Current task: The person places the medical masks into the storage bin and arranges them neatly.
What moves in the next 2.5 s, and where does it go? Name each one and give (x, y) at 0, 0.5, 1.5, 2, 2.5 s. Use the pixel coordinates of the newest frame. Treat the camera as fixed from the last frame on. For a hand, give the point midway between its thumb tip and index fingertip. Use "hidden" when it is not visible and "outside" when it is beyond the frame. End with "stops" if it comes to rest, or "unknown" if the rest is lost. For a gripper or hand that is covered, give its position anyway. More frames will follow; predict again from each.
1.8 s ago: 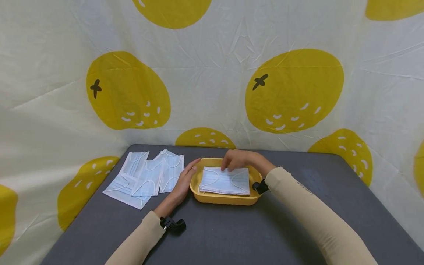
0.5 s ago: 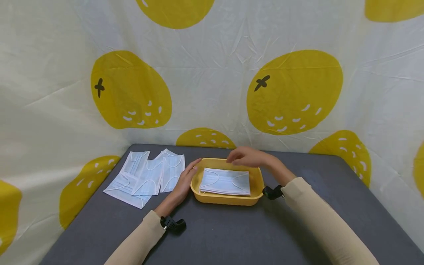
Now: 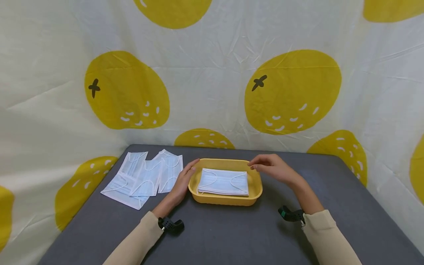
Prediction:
right hand: (256, 166) (266, 168) (268, 168) (268, 167) (279, 159)

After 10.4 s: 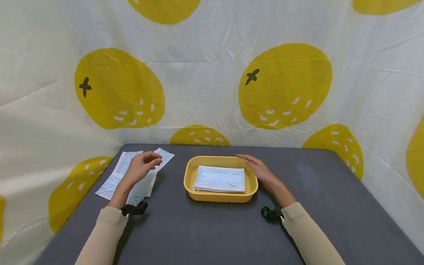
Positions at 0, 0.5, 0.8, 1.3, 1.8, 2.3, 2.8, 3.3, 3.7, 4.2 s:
left hand: (164, 160) (141, 162) (138, 168) (140, 172) (141, 171) (141, 170) (143, 172) (144, 171) stops

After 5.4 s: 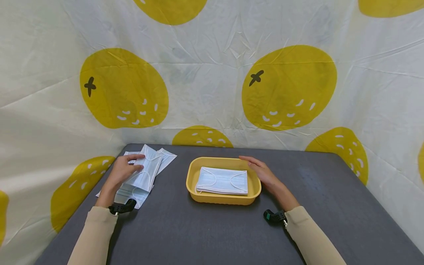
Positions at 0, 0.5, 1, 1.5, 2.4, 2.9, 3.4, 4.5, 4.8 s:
light blue medical mask: (144, 169) (144, 167) (144, 164) (147, 163) (154, 161) (158, 161) (159, 159) (162, 158) (165, 158)
left hand: (146, 162) (146, 160) (145, 158) (147, 156) (154, 155) (158, 154) (159, 152) (161, 150) (164, 151)

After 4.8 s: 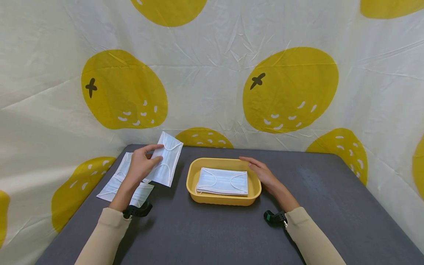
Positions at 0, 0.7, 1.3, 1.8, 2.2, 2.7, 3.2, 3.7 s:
light blue medical mask: (165, 159) (169, 159) (174, 160) (177, 160) (183, 157) (195, 159) (207, 161) (215, 162)
left hand: (165, 152) (170, 152) (175, 153) (178, 153) (184, 150) (196, 152) (207, 156) (217, 157)

